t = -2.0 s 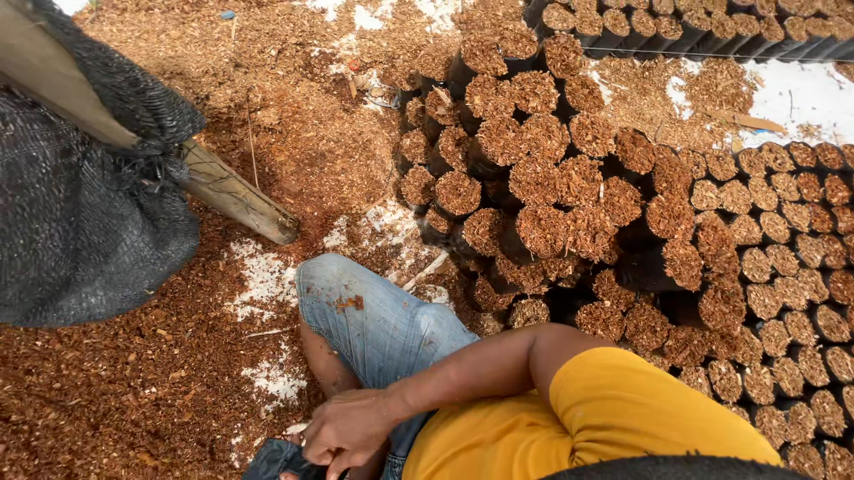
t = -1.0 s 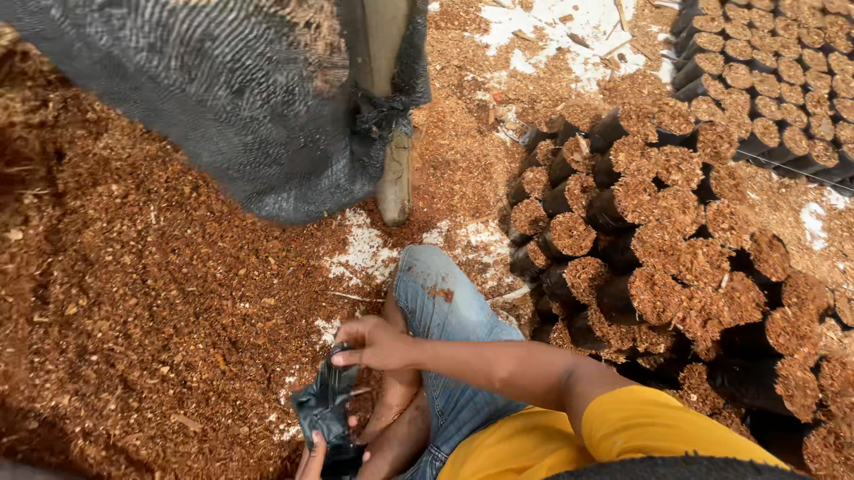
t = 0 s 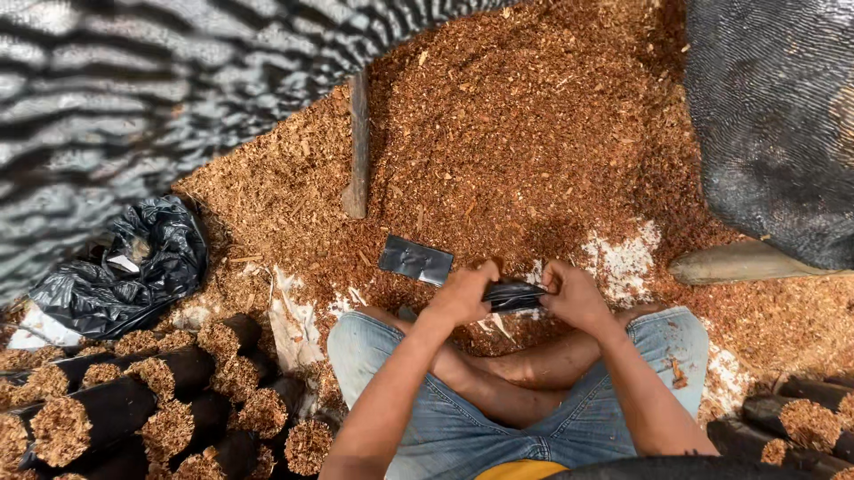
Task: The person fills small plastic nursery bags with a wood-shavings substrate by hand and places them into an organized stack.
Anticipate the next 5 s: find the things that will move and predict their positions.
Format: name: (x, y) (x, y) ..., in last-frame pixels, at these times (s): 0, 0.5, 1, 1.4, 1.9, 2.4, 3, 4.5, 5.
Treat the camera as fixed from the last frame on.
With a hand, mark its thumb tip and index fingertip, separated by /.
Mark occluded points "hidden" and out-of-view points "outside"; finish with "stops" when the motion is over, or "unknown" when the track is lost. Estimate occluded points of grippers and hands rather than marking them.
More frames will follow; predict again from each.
black plastic nursery bag: (515, 295) (498, 290) (510, 263) (503, 275) (509, 291) (499, 298) (503, 291) (513, 305) (514, 307)
left hand: (492, 318)/(497, 292) (484, 276)/(479, 282) (486, 270)/(501, 260) (490, 283)/(494, 283) (495, 300)/(493, 296) (492, 322)/(495, 316) (512, 315)/(509, 292) (496, 340)/(496, 292) (505, 335)/(501, 299)
right hand: (546, 308)/(547, 293) (485, 270)/(484, 267) (454, 174)/(450, 154) (493, 205)/(472, 190) (549, 229)/(532, 228) (515, 310)/(504, 310) (511, 296)/(508, 292) (553, 268)/(565, 262) (524, 300)/(526, 292)

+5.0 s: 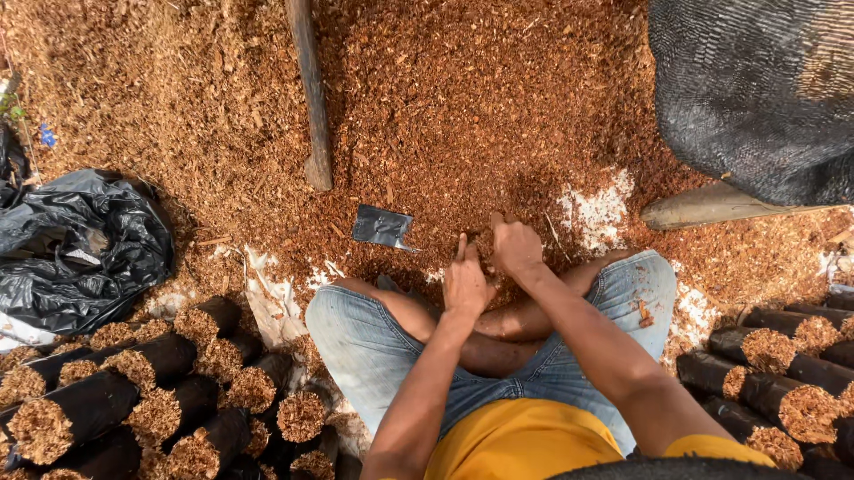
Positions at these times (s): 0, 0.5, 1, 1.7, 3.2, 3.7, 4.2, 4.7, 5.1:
black plastic nursery bag: (488, 263) (471, 260) (477, 256) (480, 259) (481, 261) (477, 270) (476, 266) (481, 283) (484, 271)
left hand: (480, 291)/(475, 256) (465, 287)/(459, 258) (467, 273)/(463, 253) (456, 267)/(455, 266) (455, 275)/(460, 256) (457, 281)/(462, 267) (468, 292)/(472, 277) (463, 280)/(475, 272) (455, 259)/(460, 262)
right hand: (499, 255)/(501, 247) (487, 226)/(524, 220) (454, 211)/(470, 184) (487, 258)/(484, 232) (498, 282)/(493, 245) (494, 284)/(498, 265) (495, 291)/(499, 264) (495, 284)/(504, 251) (487, 280)/(492, 263)

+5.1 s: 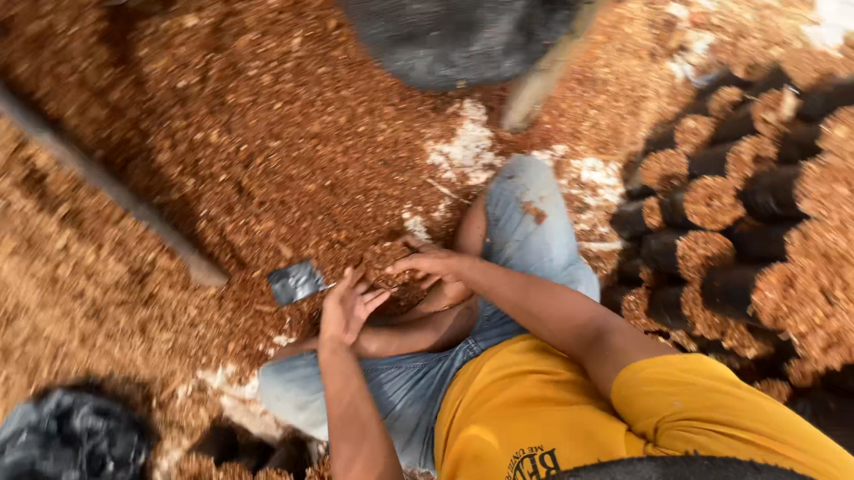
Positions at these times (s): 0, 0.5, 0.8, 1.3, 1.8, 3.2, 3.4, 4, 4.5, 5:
black plastic nursery bag: (388, 265) (417, 263) (536, 284) (744, 380) (696, 357) hidden hidden hidden hidden hidden
black plastic nursery bag: hidden hidden hidden hidden hidden hidden hidden (297, 279) (372, 249) (401, 237)
flat folded black plastic nursery bags: (295, 281) (295, 281) (295, 281) (295, 281) (295, 281) (308, 280) (320, 282) (315, 275) (381, 248) (297, 313)
left hand: (353, 273)/(371, 270) (391, 269)/(399, 250) (350, 263)/(365, 233) (358, 271)/(356, 263) (353, 276)/(348, 265) (319, 306)/(283, 278) (315, 303)/(275, 283) (298, 297)/(300, 287) (353, 275)/(354, 278) (400, 263)/(386, 243)
right hand: (386, 273)/(396, 253) (417, 271)/(408, 242) (543, 299)/(521, 259) (754, 401)/(739, 356) (701, 390)/(699, 369) (420, 321)/(413, 312) (376, 247)/(341, 226) (389, 228)/(375, 222) (412, 218)/(411, 227) (419, 209)/(414, 221)

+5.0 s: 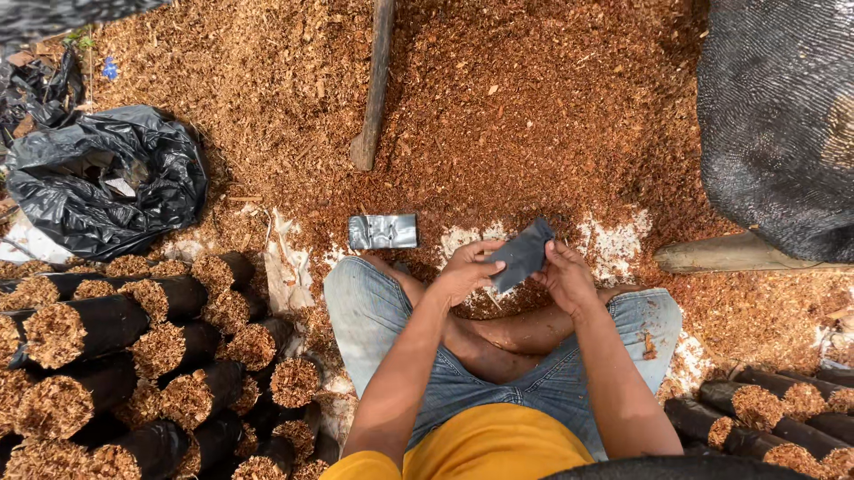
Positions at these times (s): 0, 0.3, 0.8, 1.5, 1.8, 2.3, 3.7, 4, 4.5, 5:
black plastic nursery bag: (520, 256) (500, 282) (503, 271) (485, 227) (491, 234) (485, 244) (488, 252) (480, 244) stops
left hand: (508, 275)/(506, 250) (510, 276)/(500, 270) (505, 271)/(515, 274) (463, 229)/(467, 218) (472, 236)/(480, 239) (473, 254)/(483, 233) (479, 273)/(487, 235) (475, 270)/(484, 249) (464, 264)/(475, 237) (466, 270)/(468, 259)
right hand: (551, 249)/(538, 253) (519, 276)/(537, 265) (508, 285)/(505, 285) (543, 140)/(593, 128) (475, 173)/(509, 151) (523, 184)/(508, 189) (499, 267)/(488, 263) (489, 266)/(489, 266) (459, 212)/(467, 162) (485, 211)/(504, 210)

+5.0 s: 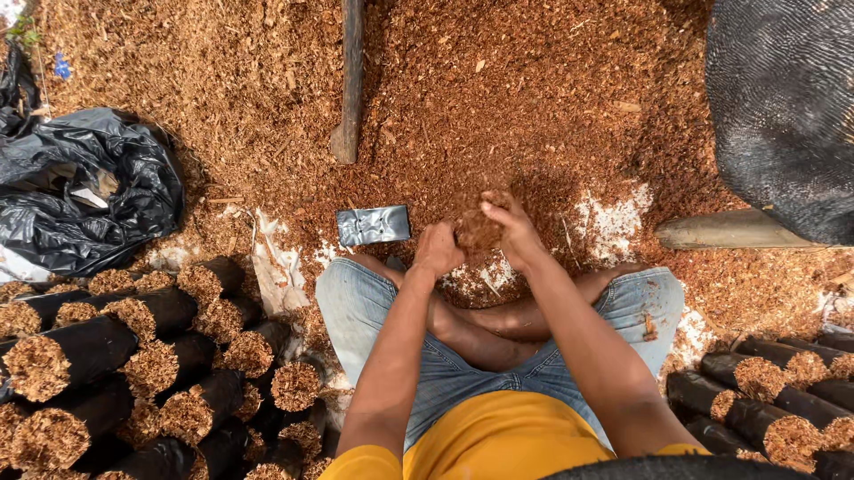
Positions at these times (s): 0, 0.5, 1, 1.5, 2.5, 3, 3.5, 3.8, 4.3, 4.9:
left hand: (463, 261)/(465, 248) (461, 254)/(468, 234) (457, 264)/(468, 245) (458, 260)/(466, 233) (453, 238)/(456, 238) (453, 228)/(459, 214) (463, 259)/(469, 250) (467, 256)/(463, 252) (463, 245)/(468, 234) (458, 242)/(447, 225)
right hand: (480, 203)/(499, 197) (500, 222)/(506, 211) (445, 208)/(454, 173) (473, 249)/(467, 249) (487, 234)/(479, 221) (496, 263)/(485, 230) (490, 264)/(496, 250) (512, 236)/(491, 193) (493, 253)/(486, 235) (494, 267)/(508, 241)

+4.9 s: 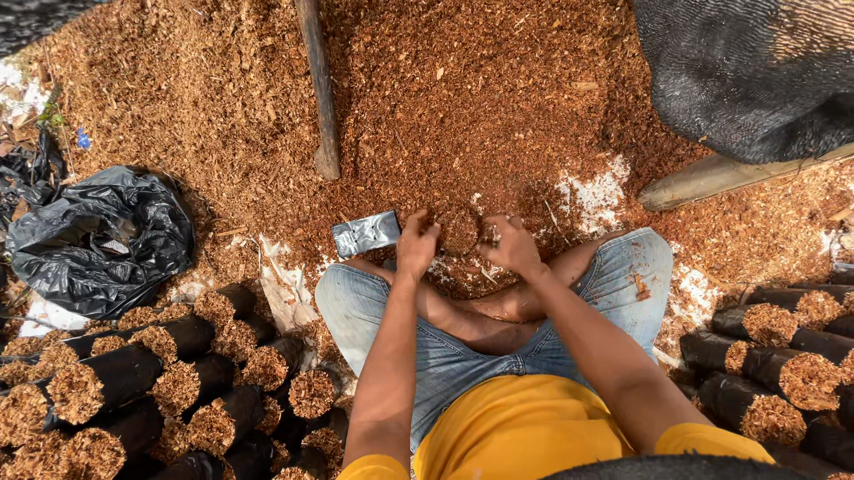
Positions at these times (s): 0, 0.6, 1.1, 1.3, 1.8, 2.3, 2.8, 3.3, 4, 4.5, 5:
black plastic nursery bag: (459, 229) (460, 229) (465, 236) (506, 250) outside outside outside outside hidden hidden hidden
flat folded black plastic nursery bags: (366, 233) (366, 233) (366, 233) (366, 233) hidden hidden hidden (363, 230) (386, 247) (443, 216) (445, 242)
left hand: (439, 232)/(429, 220) (441, 247)/(442, 215) (451, 213)/(448, 220) (433, 233)/(465, 233) (423, 209)/(430, 214) (417, 205)/(430, 209) (369, 241)/(376, 241) (428, 243)/(420, 226) (372, 251)/(356, 233) (447, 230)/(439, 231) (462, 253)/(450, 232)
right hand: (479, 253)/(490, 227) (472, 250)/(474, 225) (461, 241)/(481, 230) (513, 262)/(520, 241) outside outside outside (648, 390)/(659, 382) (419, 205)/(406, 165) (437, 251)/(444, 242) (453, 252)/(454, 248)

